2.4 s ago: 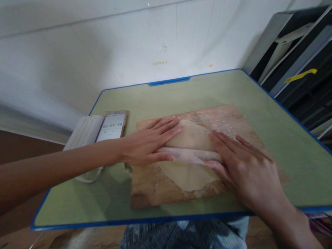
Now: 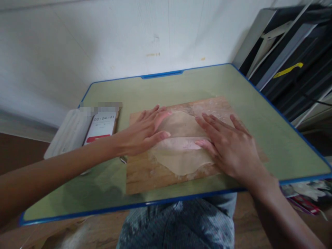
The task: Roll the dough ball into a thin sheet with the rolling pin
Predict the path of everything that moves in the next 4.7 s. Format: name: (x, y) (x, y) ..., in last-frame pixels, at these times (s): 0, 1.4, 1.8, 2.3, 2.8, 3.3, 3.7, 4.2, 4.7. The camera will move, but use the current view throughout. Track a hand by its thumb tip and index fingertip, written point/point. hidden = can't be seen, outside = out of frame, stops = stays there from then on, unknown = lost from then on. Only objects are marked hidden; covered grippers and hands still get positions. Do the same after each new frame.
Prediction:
floured wooden rolling pin: (183, 145) (180, 150) (183, 156) (182, 148) (183, 155) (183, 151) (183, 148) (185, 164) (184, 154)
left hand: (172, 143)/(171, 118) (167, 176)/(178, 132) (169, 181)/(179, 134) (171, 169)/(176, 121) (172, 176)/(179, 124) (174, 173)/(179, 125) (175, 174)/(178, 126) (170, 191)/(181, 132) (175, 174)/(178, 127)
right hand: (196, 143)/(198, 122) (206, 154)/(196, 122) (207, 156)/(197, 123) (206, 151)/(197, 120) (205, 160)/(198, 124) (205, 158)/(199, 124) (205, 158)/(198, 126) (204, 168)/(197, 131) (205, 165)/(198, 130)

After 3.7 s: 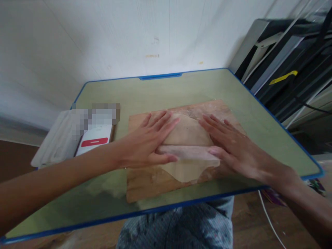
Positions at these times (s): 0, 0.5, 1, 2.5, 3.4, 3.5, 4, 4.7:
floured wooden rolling pin: (186, 152) (189, 169) (187, 158) (187, 170) (183, 157) (182, 159) (182, 166) (182, 156)
left hand: (179, 179)/(180, 129) (175, 197)/(184, 136) (179, 179)/(180, 131) (184, 191)/(177, 136) (156, 148)/(153, 129) (155, 152)/(153, 130) (156, 162)/(156, 135) (156, 156)/(153, 134)
right hand: (208, 162)/(200, 130) (207, 172)/(200, 135) (208, 169)/(201, 134) (202, 177)/(200, 140) (205, 139)/(204, 122) (208, 144)/(206, 127) (211, 156)/(203, 137) (207, 147)/(201, 134)

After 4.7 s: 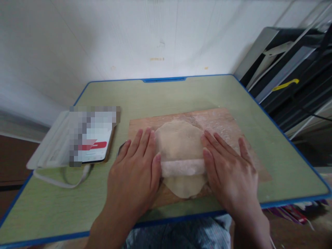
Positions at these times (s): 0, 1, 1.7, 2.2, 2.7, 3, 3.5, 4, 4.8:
floured wooden rolling pin: (183, 167) (185, 196) (181, 177) (181, 190) (185, 199) (183, 170) (191, 193) (227, 152) (230, 152)
left hand: (156, 166)/(153, 140) (149, 204)/(160, 167) (167, 176)/(157, 144) (171, 205)/(158, 157) (173, 224)/(163, 171) (187, 169)/(162, 138) (163, 218)/(165, 164) (184, 209)/(191, 177) (194, 212)/(192, 197)
right hand: (210, 159)/(203, 143) (214, 201)/(209, 169) (206, 177)/(205, 153) (209, 207)/(208, 169) (214, 235)/(210, 183) (199, 164)/(203, 140) (220, 195)/(217, 186) (247, 172)/(260, 166) (248, 172)/(260, 168)

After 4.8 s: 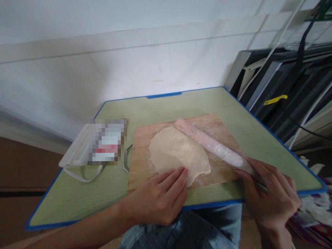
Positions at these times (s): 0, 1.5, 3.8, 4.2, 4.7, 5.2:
floured wooden rolling pin: (219, 150) (218, 150) (231, 144) (229, 146) (227, 147) (227, 149)
flattened sheet of dough: (179, 154) (179, 152) (163, 143) (164, 145) (166, 143) (171, 143)
left hand: (183, 196)/(184, 188) (179, 172)/(188, 159) (165, 210)/(181, 223) (170, 121)/(163, 127) (173, 118)/(175, 114) (181, 140)/(186, 123)
right hand: (237, 167)/(244, 162) (238, 167)/(243, 161) (247, 168)/(255, 155) (246, 168)/(252, 158) (245, 167)/(251, 161) (246, 170)/(253, 157)

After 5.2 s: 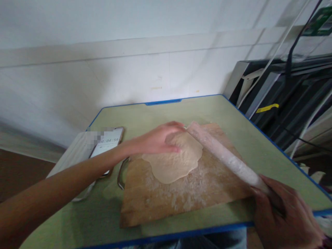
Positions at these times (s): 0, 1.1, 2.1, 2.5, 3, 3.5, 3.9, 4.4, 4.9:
floured wooden rolling pin: (231, 162) (232, 161) (185, 157) (182, 164) (180, 168) stops
flattened sheet of dough: (172, 156) (177, 157) (181, 161) stops
left hand: (182, 152)/(188, 134) (188, 193)/(193, 180) (167, 157)/(173, 139) (168, 167)/(172, 140) (167, 173)/(173, 142) (166, 181)/(172, 146) (166, 169)/(170, 142) (166, 169)/(171, 141) (168, 165)/(171, 140)
right hand: (253, 186)/(261, 173) (250, 184)/(257, 173) (200, 156)/(193, 134) (204, 176)/(196, 142) (204, 181)/(198, 142) (203, 188)/(194, 149) (205, 187)/(196, 149) (204, 190)/(196, 150) (201, 192)/(193, 153)

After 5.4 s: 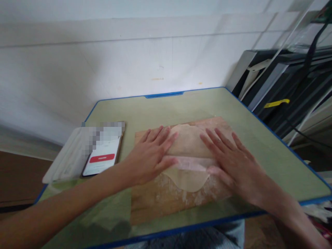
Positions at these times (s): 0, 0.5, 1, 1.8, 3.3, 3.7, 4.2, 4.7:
floured wooden rolling pin: (190, 164) (190, 162) (191, 166) (193, 168) (196, 174) (195, 182) (195, 184) (196, 188)
left hand: (181, 160)/(178, 135) (181, 156)/(178, 133) (182, 158)/(178, 133) (180, 162)/(178, 138) (183, 172)/(177, 141) (181, 201)/(177, 148) (181, 214)/(175, 152) (181, 216)/(175, 154)
right hand: (208, 170)/(204, 136) (204, 167)/(202, 137) (202, 174)/(200, 143) (211, 164)/(209, 147) (219, 183)/(220, 154) (217, 204)/(221, 162) (214, 207)/(220, 166) (216, 217)/(220, 170)

